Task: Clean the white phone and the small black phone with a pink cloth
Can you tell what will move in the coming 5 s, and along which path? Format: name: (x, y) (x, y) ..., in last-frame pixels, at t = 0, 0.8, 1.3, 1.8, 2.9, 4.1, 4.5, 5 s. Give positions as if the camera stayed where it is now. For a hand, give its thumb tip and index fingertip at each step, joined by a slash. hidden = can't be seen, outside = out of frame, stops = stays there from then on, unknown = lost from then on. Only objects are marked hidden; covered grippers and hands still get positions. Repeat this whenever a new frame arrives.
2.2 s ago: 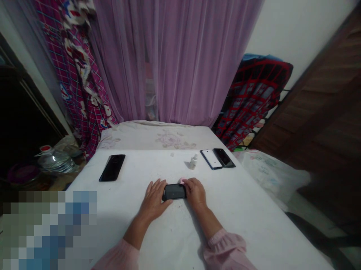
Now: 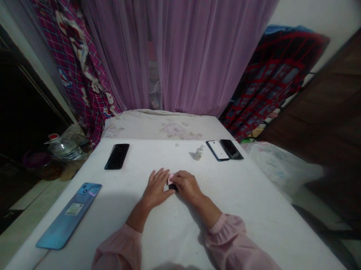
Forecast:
pink cloth: (171, 178) (171, 185) (185, 189) (194, 180) (194, 185) (179, 187) (207, 185) (214, 187)
right hand: (174, 181)/(169, 181) (174, 188)/(167, 189) (189, 191)/(183, 192) (197, 180)/(190, 179) (198, 188)/(191, 183) (181, 191)/(179, 192) (208, 182)/(203, 180) (216, 182)/(211, 182)

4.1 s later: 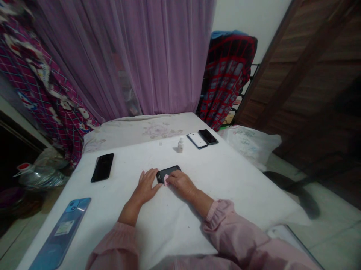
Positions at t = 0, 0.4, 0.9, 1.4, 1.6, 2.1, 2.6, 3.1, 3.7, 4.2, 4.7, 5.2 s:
pink cloth: (166, 179) (189, 171) (194, 170) (193, 167) (190, 165) (182, 162) (184, 162) (174, 166) (174, 167) (175, 171) (175, 171) (174, 168)
left hand: (159, 183)/(159, 170) (160, 183)/(159, 171) (165, 182)/(160, 168) stops
right hand: (168, 182)/(167, 184) (188, 168)/(186, 168) (194, 165)/(192, 167) (193, 163)/(190, 165) (190, 160)/(187, 162) (181, 158)/(181, 158) (183, 157)/(183, 158) (176, 166)/(171, 165) (176, 168)/(172, 168) (176, 171)/(174, 173) (176, 171)/(175, 173) (175, 167)/(172, 168)

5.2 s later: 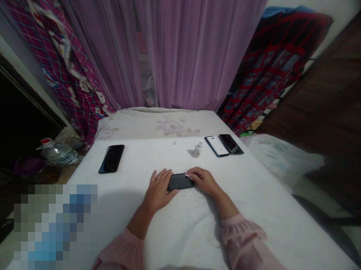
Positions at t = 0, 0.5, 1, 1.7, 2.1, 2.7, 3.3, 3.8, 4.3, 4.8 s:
pink cloth: (187, 175) (191, 186) (188, 177) (189, 181) (188, 180) (188, 176) (189, 181) (188, 176) (191, 187) (187, 176)
right hand: (189, 175)/(186, 176) (192, 185)/(191, 189) (190, 176)/(187, 178) (191, 181)/(189, 184) (191, 180)/(188, 183) (190, 176)/(187, 177) (191, 180)/(189, 184) (190, 175)/(187, 176) (192, 186)/(193, 191) (190, 176)/(187, 176)

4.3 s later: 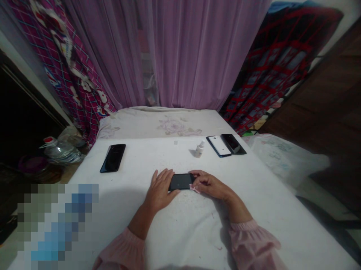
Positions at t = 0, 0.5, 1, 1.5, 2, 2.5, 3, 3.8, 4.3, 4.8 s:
pink cloth: (192, 187) (189, 176) (190, 184) (185, 179) (185, 178) (185, 179) (184, 176) (186, 179) (185, 176) (187, 184)
right hand: (193, 186)/(194, 192) (191, 176)/(188, 176) (192, 183)/(189, 186) (187, 179)/(184, 182) (187, 178)/(184, 180) (187, 179)/(184, 182) (187, 175)/(183, 176) (188, 178)/(184, 181) (187, 175)/(184, 177) (188, 183)/(187, 186)

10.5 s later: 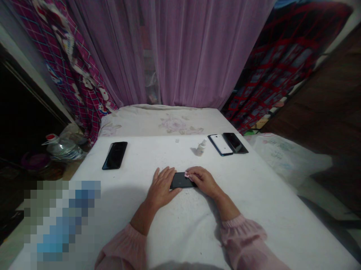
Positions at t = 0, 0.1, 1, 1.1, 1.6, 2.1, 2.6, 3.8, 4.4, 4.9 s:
pink cloth: (187, 175) (188, 177) (187, 174) (188, 175) (189, 179) (187, 174) (189, 179) (189, 180) (187, 173) (190, 181)
right hand: (190, 175)/(186, 176) (191, 177)/(187, 179) (189, 173)/(186, 175) (190, 174)/(186, 176) (191, 178)/(188, 181) (190, 174)/(187, 176) (191, 178)/(189, 181) (191, 179)/(189, 182) (190, 173)/(186, 175) (191, 181)/(189, 183)

